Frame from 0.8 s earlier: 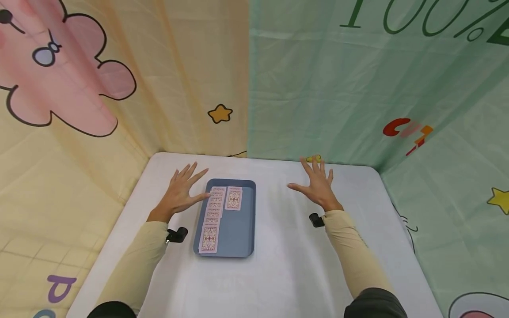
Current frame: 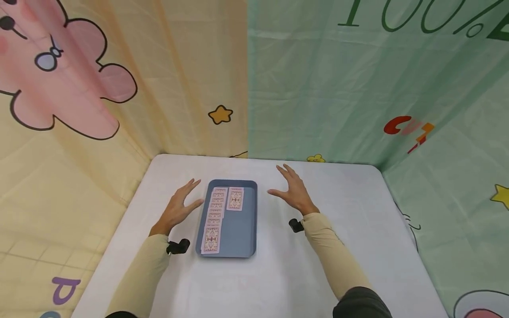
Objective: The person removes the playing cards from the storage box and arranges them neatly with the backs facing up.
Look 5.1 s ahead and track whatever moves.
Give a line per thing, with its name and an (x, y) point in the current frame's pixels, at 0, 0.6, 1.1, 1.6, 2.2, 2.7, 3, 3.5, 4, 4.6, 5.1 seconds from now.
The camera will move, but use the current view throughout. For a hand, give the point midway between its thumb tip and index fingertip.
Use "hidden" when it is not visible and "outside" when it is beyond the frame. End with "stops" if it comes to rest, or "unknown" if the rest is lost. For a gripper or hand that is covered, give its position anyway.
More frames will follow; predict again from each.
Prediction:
left hand: (199, 192) (199, 200) (199, 208) (199, 218) (198, 225) stops
right hand: (271, 179) (253, 189) (238, 200) (226, 210) (217, 220) (213, 228) (213, 231) stops

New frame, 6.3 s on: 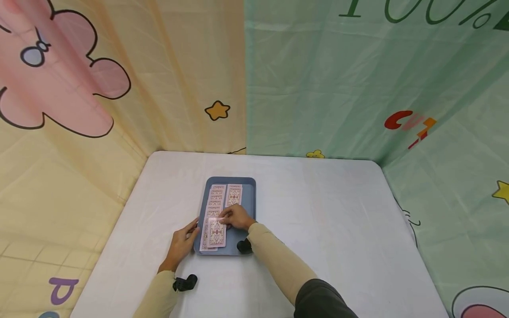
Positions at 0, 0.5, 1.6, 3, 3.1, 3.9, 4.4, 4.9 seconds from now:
red-backed playing card: (216, 232) (230, 215) (266, 184) stops
right hand: (216, 222) (231, 204) (267, 174) (273, 180) (274, 180) (256, 187) (243, 195) (225, 208)

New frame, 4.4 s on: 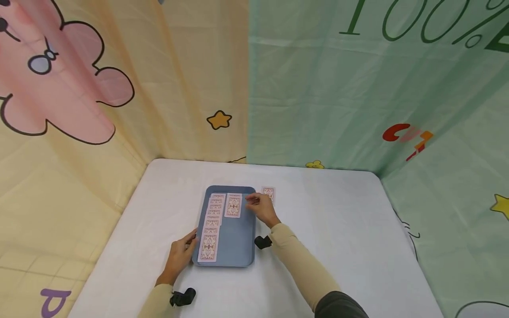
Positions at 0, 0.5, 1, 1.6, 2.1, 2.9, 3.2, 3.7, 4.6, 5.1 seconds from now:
right hand: (243, 203) (225, 216) (213, 230) (207, 240) (206, 243) (208, 242) (208, 241) (209, 241) (209, 240) (214, 233)

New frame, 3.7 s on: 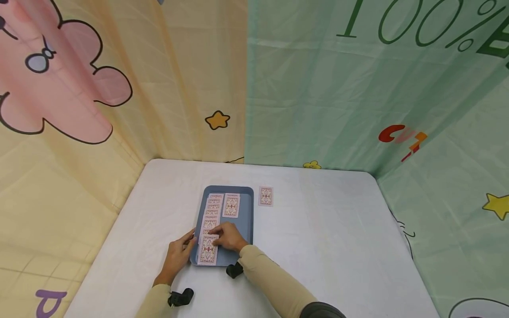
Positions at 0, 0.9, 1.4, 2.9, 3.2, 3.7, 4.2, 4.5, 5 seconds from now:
red-backed playing card: (208, 250) (209, 249) (213, 243) (264, 200) (277, 194) (282, 197) stops
right hand: (207, 241) (208, 240) (212, 233) (266, 191) (279, 186) (285, 190) (285, 190) (286, 190) (284, 194)

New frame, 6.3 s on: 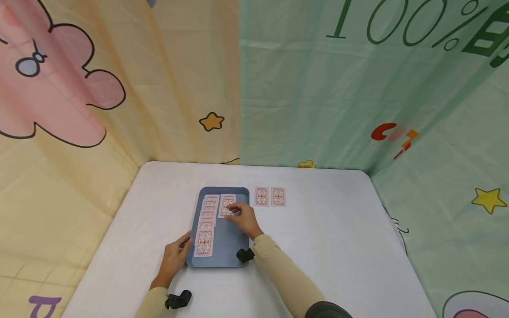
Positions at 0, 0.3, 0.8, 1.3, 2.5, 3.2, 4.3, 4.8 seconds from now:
red-backed playing card: (204, 243) (204, 243) (204, 243) (204, 243) (206, 242) (220, 227) (261, 215) (261, 219)
right hand: (223, 214) (214, 221) (206, 232) (204, 237) (205, 232) (220, 217) (264, 206) (262, 210)

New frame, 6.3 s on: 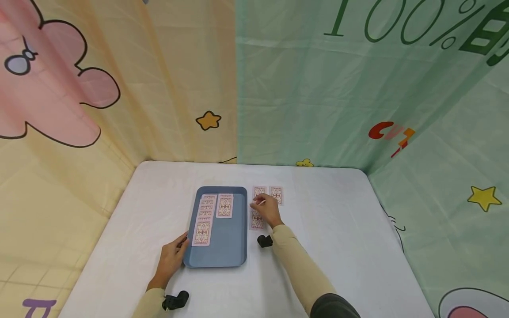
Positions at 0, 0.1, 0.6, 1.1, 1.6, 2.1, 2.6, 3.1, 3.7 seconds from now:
red-backed playing card: (201, 233) (201, 233) (201, 233) (201, 233) (201, 233) (201, 233) (202, 235) (210, 226) (233, 219)
right hand: (250, 204) (245, 203) (218, 212) (201, 226) (200, 229) (201, 231) (201, 228) (209, 218) (233, 209)

